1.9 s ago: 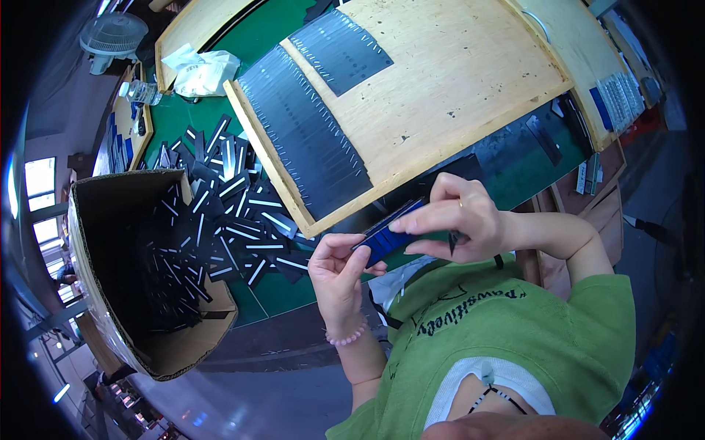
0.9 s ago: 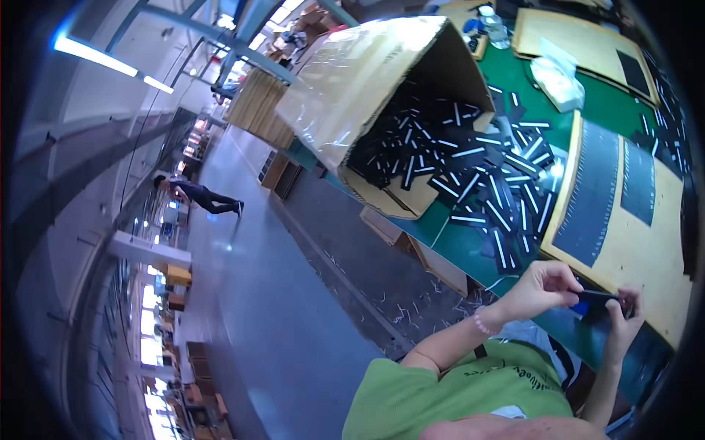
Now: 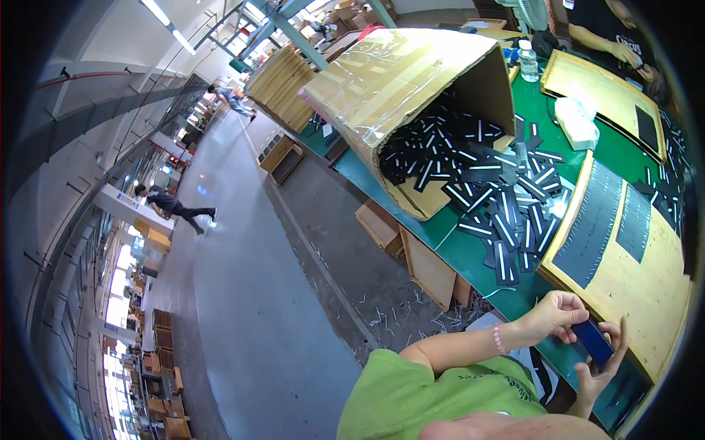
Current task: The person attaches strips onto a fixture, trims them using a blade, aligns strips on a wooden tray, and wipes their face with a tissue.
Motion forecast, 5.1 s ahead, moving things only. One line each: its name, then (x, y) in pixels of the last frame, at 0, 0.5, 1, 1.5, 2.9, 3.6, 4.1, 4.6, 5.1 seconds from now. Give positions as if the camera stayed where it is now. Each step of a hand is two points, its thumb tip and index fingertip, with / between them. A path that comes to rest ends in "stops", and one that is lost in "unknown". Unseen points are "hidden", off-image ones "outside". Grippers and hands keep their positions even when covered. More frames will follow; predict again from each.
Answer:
left hand: (586, 313)/(580, 318) (558, 364)/(556, 372) (558, 363)/(548, 378) (576, 361)/(561, 374) (580, 360)/(565, 374) (580, 361)/(565, 374) (580, 361)/(566, 375) (579, 361)/(565, 375) (573, 365)/(558, 379)
right hand: (579, 365)/(618, 321) (590, 360)/(615, 341) (584, 352)/(597, 335) (595, 354)/(607, 335) (596, 357)/(612, 333) unknown

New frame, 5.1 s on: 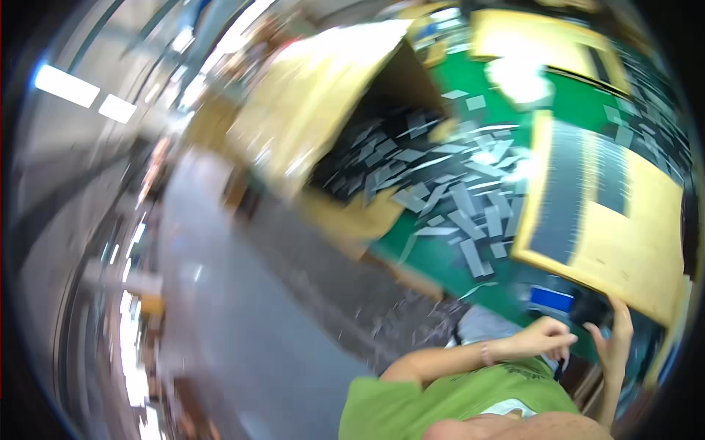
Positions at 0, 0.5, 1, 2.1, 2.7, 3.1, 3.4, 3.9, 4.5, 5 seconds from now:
left hand: (572, 338)/(561, 354) (464, 263)/(462, 256) unknown
right hand: (594, 329)/(612, 299) (596, 338)/(604, 334) (589, 332)/(598, 327) (589, 333)/(597, 329) (589, 334)/(598, 329) (585, 334)/(597, 330) (585, 335)/(597, 331) (587, 339)/(597, 330) (587, 338)/(596, 327) (600, 344)/(611, 337)

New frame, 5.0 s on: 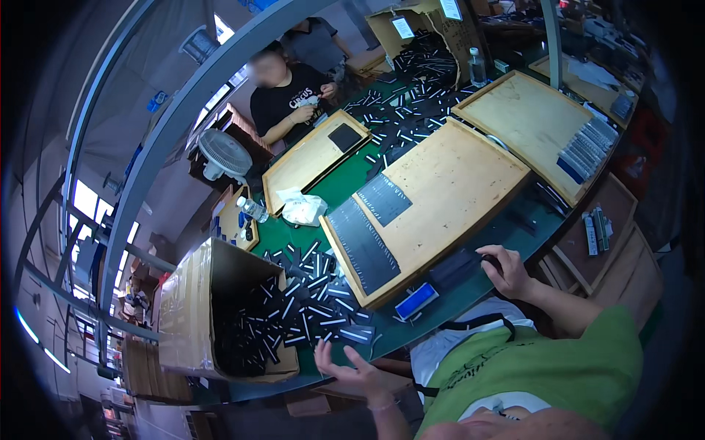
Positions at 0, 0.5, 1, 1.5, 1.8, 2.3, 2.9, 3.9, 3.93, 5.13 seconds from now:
small trimming blade: (491, 262) (505, 267) (483, 244) hidden hidden hidden hidden hidden hidden hidden
stack of black strips: (454, 269) (454, 269) (454, 269) (454, 269) (444, 278) (449, 280) (443, 280) (441, 270) (443, 272) (395, 246)
left hand: (343, 350)/(327, 346) outside (424, 362)/(446, 359) (480, 322)/(486, 310) (484, 319)/(492, 308) (488, 316)/(496, 309) (284, 305)/(292, 281) (471, 317)/(478, 305) (471, 319)/(478, 307) (411, 251)/(397, 233)
right hand: (484, 263)/(482, 250) (495, 267)/(492, 255) (473, 262)/(470, 238) (462, 283)/(444, 262) (464, 282)/(441, 266) (467, 273)/(444, 270) (465, 272)/(440, 270) (459, 269)/(439, 264) (460, 271)/(440, 265) (416, 245)/(388, 231)

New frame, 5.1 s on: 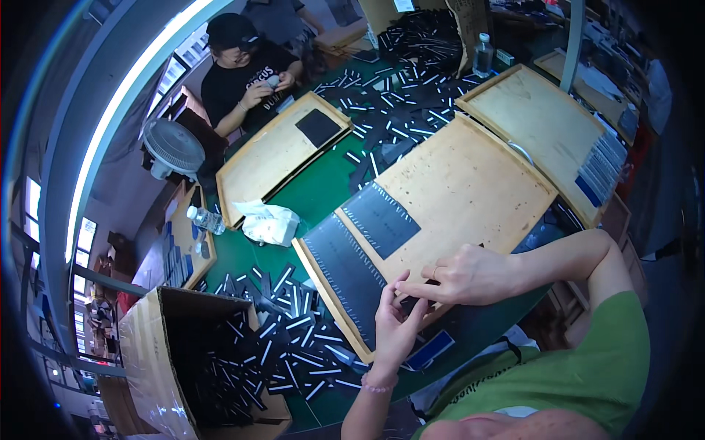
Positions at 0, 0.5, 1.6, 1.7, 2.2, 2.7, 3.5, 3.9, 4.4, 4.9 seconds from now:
small trimming blade: hidden (440, 270) (426, 249) (417, 250) (415, 237) (427, 236) (441, 252) (442, 250) (447, 261) (451, 263)
stack of black strips: (413, 300) (415, 288) (413, 262) (404, 262) (399, 250) (400, 246) (408, 256) (409, 256) (413, 263) (415, 265)
left hand: (427, 298)/(405, 270) (426, 297)/(397, 255) (394, 291)/(348, 256) (392, 288)/(354, 249) (394, 273)/(379, 235) (392, 267)/(377, 232) (404, 281)/(383, 242) (405, 284)/(383, 243) (407, 288)/(386, 248) (407, 293)/(389, 253)
right hand: (438, 295)/(402, 280) (443, 286)/(431, 271) (432, 259)/(418, 246) (423, 258)/(409, 245) (423, 251)/(405, 233) (422, 246)/(399, 222) (430, 264)/(408, 227) (430, 264)/(411, 222) (434, 268)/(412, 229) (439, 271)/(418, 235)

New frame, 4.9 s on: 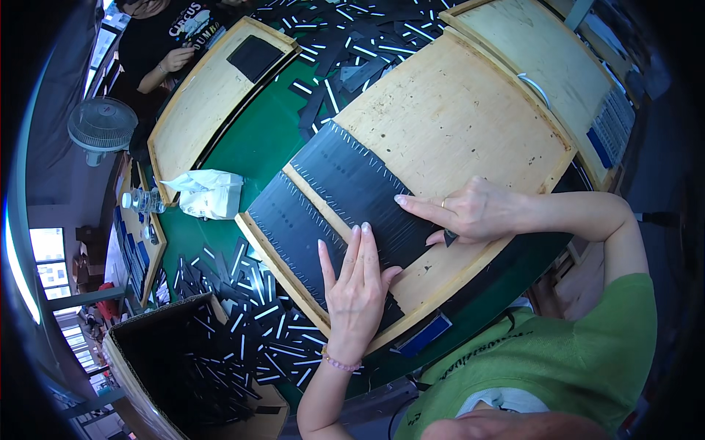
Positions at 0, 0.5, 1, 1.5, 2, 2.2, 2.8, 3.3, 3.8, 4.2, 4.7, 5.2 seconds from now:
small trimming blade: (449, 235) (446, 230) hidden hidden hidden hidden hidden (415, 132) (385, 180) (402, 191) (425, 209) (443, 224)
stack of black strips: (400, 236) (401, 237) (424, 222) (418, 220) (425, 219) (423, 235) (416, 242) (416, 242) (416, 242) (416, 242) (416, 242) (404, 243)
right hand: (432, 243)/(404, 199) (431, 244)/(403, 187) (453, 208)/(415, 183) (457, 185)/(420, 171) (459, 198)/(430, 162) (411, 202)/(395, 152) (409, 163)/(403, 143) (413, 141)/(406, 122) (390, 190)/(383, 174) (408, 203)/(404, 190) (455, 225)/(457, 219) (434, 238)/(412, 209)

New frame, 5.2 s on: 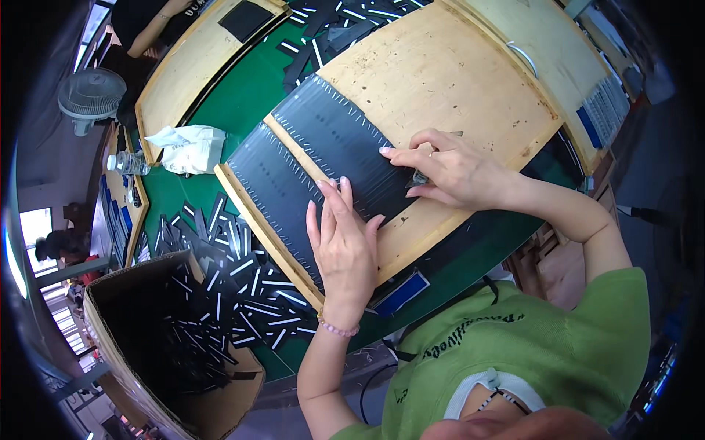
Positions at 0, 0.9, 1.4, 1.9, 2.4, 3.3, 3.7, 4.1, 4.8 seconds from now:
small trimming blade: (423, 174) (426, 170) (432, 176) (435, 185) (438, 189) (443, 193) (447, 198) (454, 206) (460, 217)
stack of black strips: (381, 189) (381, 189) (388, 194) (391, 202) (393, 206) (397, 210) (400, 213) (403, 216) (404, 220)
left hand: (373, 217)/(325, 179) (374, 222)/(336, 180) (375, 226)/(343, 184) (377, 233)/(355, 194) (380, 237)/(357, 197) (387, 242)/(369, 205) (387, 245)/(370, 208) (387, 247)/(379, 216) (382, 254)/(385, 225)
right hand: (414, 189)/(390, 154) (417, 189)/(391, 152) (423, 186)/(396, 158) (427, 193)/(402, 167) (430, 195)/(403, 169) (434, 201)/(410, 178) (439, 204)/(415, 181) (441, 209)/(419, 191) (444, 217)/(421, 207)

